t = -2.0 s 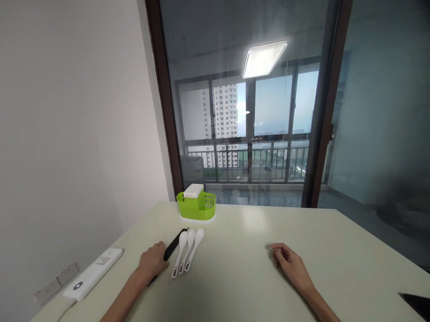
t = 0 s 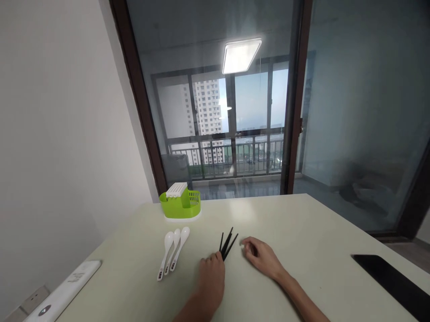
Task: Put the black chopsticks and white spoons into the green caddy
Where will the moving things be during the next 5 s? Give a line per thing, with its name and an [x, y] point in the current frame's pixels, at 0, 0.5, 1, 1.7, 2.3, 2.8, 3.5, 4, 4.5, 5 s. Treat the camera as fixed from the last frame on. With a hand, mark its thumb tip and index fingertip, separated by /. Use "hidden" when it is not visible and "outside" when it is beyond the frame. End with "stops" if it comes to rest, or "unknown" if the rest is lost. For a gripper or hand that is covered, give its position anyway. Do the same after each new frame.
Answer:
green plastic caddy: [181, 205] [181, 205] [208, 206] [249, 208] [246, 210] stops
pair of black chopsticks: [220, 253] [217, 267] stops
pair of black chopsticks: [225, 254] [227, 270] stops
pair of black chopsticks: [223, 253] [226, 268] stops
white plastic spoon: [165, 252] [165, 252] [165, 252] [165, 252] [165, 258] [184, 245] [231, 236] [252, 238] [254, 237] [255, 242]
white plastic spoon: [180, 247] [180, 247] [180, 247] [180, 247] [180, 248] [191, 240] [234, 234] [256, 235] [259, 235] [258, 241]
white plastic spoon: [173, 250] [173, 250] [173, 250] [173, 250] [172, 253] [187, 244] [233, 235] [254, 237] [257, 236] [257, 242]
left hand: [217, 271]/[221, 264] [198, 206]/[191, 197] unknown
right hand: [248, 251]/[243, 248] [245, 254]/[238, 250] [246, 253]/[238, 250] [245, 256]/[235, 251] [243, 258]/[236, 253] [245, 256]/[240, 251] [247, 240]/[244, 238] [259, 230]/[260, 241] [260, 231]/[264, 241] [260, 231]/[260, 235]

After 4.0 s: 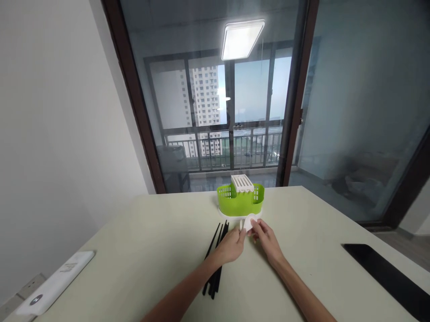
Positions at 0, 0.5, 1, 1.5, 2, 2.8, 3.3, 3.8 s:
pair of black chopsticks: [213, 249] [213, 249] [213, 249] [213, 249] [213, 249] [203, 260] [201, 245] [199, 242]
white plastic spoon: [246, 228] [248, 227] [248, 232] [252, 250] [247, 255] stops
white plastic spoon: [249, 225] [252, 225] [251, 231] [259, 257] stops
white plastic spoon: [247, 227] [250, 226] [250, 232] [257, 255] [253, 258] stops
left hand: [244, 229]/[246, 238] [245, 241]/[252, 228] [245, 247]/[250, 224] [253, 255]/[259, 247] [223, 231]/[226, 231] [209, 253]/[207, 254] [201, 258]/[204, 257] [209, 253]/[208, 256]
right hand: [253, 220]/[253, 230] [254, 221]/[257, 230] [253, 221]/[253, 225] [250, 229]/[247, 228] [251, 231]/[248, 227] [256, 210]/[253, 203] [260, 217]/[257, 210] [248, 235]/[242, 234]

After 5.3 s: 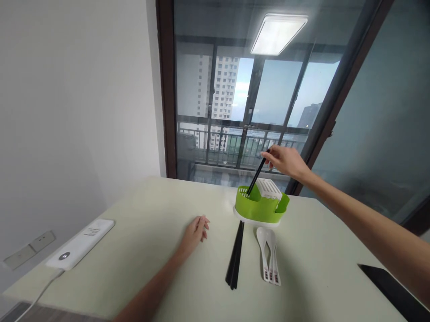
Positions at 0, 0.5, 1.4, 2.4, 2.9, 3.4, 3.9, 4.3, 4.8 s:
pair of black chopsticks: [258, 174] [251, 184] [252, 182] [252, 182] [252, 182] [250, 186] [250, 187] [250, 188] [242, 186]
pair of black chopsticks: [237, 255] [237, 255] hidden [235, 232] [209, 216] [208, 216] [211, 218] [212, 218] [218, 218]
left hand: [205, 216]/[209, 224] [210, 222]/[212, 230] [212, 226]/[212, 233] [218, 228]/[221, 236] [216, 227]/[219, 229] [215, 226]/[219, 228] [217, 227]/[221, 229] [218, 228]/[222, 230] [222, 234]/[227, 234]
right hand: [261, 154]/[267, 162] [255, 166]/[258, 165] unknown

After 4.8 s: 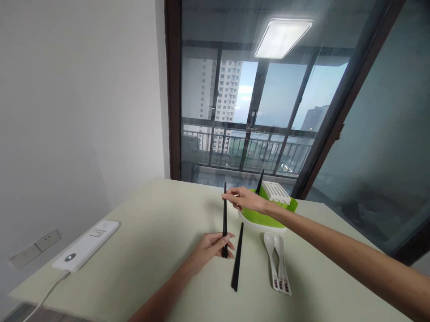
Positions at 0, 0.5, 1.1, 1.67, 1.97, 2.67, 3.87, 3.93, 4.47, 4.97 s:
pair of black chopsticks: [225, 221] [223, 216] [255, 167] [256, 187] [257, 186] [258, 186] [258, 186] [258, 186] [258, 186] hidden
pair of black chopsticks: [238, 257] [238, 257] [238, 257] [238, 257] [238, 257] [237, 258] [230, 225] [230, 225] [265, 162] [257, 186]
left hand: [228, 238]/[234, 238] [224, 235]/[226, 236] [220, 233]/[220, 231] [220, 234]/[219, 241] [221, 234]/[219, 243] [220, 235]/[220, 244] [228, 244]/[228, 244] [228, 243]/[228, 244] [217, 228]/[219, 235] [220, 231]/[222, 241]
right hand: [222, 196]/[227, 204] [225, 201]/[234, 207] [262, 152]/[269, 158] [255, 178]/[256, 176] [261, 172]/[263, 168] [232, 250]/[232, 239] [229, 220]/[235, 226] [230, 215]/[237, 221] [274, 146]/[278, 155] [257, 176]/[260, 173]

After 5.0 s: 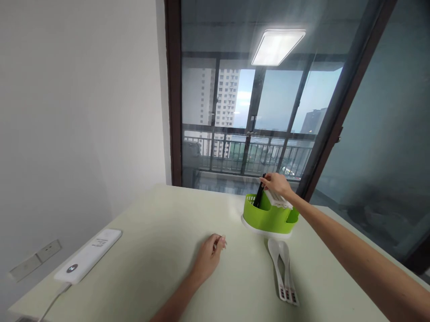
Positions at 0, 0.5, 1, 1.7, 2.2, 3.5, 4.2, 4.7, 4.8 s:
white plastic spoon: [276, 266] [276, 266] [276, 266] [274, 277] [267, 196] [262, 207] stops
right hand: [260, 180]/[262, 178] [264, 179]/[262, 174] [284, 247]/[280, 243] [262, 258]/[259, 256] [273, 183]/[272, 182] [287, 235]/[286, 232] [283, 242]/[283, 245] [283, 244]/[283, 245] [284, 250]/[283, 249]

